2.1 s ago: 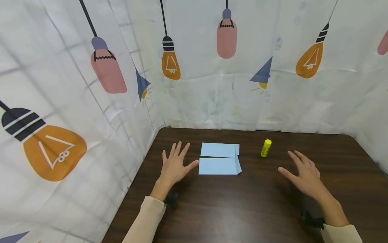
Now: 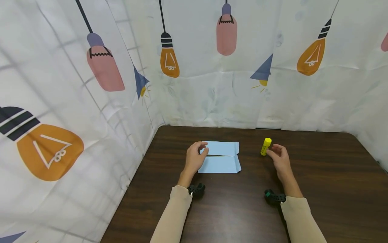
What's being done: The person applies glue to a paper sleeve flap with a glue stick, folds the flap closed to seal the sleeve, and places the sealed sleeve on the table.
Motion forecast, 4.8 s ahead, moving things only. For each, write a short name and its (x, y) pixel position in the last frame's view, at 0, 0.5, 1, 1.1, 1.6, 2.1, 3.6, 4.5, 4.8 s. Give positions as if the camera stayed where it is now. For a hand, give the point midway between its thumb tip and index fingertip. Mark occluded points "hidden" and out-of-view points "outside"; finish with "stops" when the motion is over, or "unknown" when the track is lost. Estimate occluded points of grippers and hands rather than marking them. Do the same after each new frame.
yellow glue stick: (266, 147) (266, 146) (265, 146) (264, 147) (263, 149) (259, 148) (251, 149) (242, 149) (238, 151)
yellow glue stick cap: (268, 141) (267, 141) (267, 141) (267, 142) (266, 143) (264, 140) (253, 139) (237, 141) (231, 145)
left hand: (202, 147) (203, 149) (209, 155) (210, 157) (212, 161) (212, 161) (213, 163) (215, 151) (216, 149)
right hand: (267, 148) (261, 148) (261, 150) (261, 150) (258, 152) (254, 149) (247, 151) (238, 153) (235, 155)

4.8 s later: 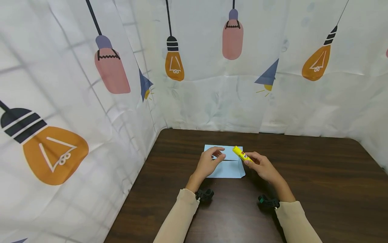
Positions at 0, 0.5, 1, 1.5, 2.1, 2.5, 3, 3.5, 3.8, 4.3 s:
yellow glue stick cap: (236, 150) (232, 156) (230, 157) (230, 158) (228, 155) stops
left hand: (220, 153) (224, 154) (227, 159) (226, 159) stops

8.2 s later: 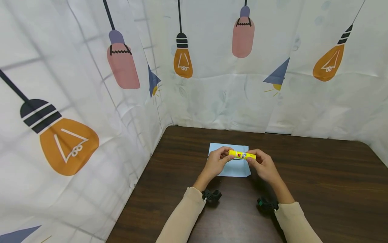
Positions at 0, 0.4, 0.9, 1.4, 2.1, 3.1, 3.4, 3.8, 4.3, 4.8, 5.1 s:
yellow glue stick: (244, 155) (244, 155) (245, 155) (246, 155) (246, 156) (248, 155) (249, 154) (249, 154) (250, 154) stops
yellow glue stick cap: (232, 153) (232, 153) (231, 152) (231, 152) (231, 152) (230, 152) (229, 151) (227, 150) (221, 147) (214, 145) (209, 145)
left hand: (229, 155) (229, 154) (228, 153) (228, 153) (228, 153) (226, 153) (225, 152) (223, 151) (217, 148) (210, 146) (205, 146)
right hand: (242, 158) (243, 157) (243, 157) (243, 156) (244, 158) (246, 157) (247, 156) (247, 156) (249, 156) stops

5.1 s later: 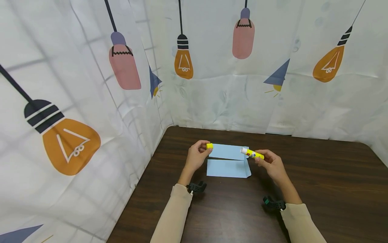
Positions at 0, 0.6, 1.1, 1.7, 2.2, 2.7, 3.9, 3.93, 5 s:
yellow glue stick: (253, 154) (254, 155) (254, 156) (255, 156) (255, 157) (255, 157) (252, 152) (251, 152) (245, 154)
yellow glue stick cap: (210, 146) (205, 148) (204, 152) (202, 155) (202, 156) (202, 156) hidden hidden (202, 157)
left hand: (206, 147) (201, 149) (200, 152) (198, 156) (198, 158) (197, 156) (214, 149) (215, 149) (226, 153)
right hand: (252, 156) (253, 158) (252, 159) (252, 159) (253, 159) (253, 159) (251, 155) (250, 155) (243, 156)

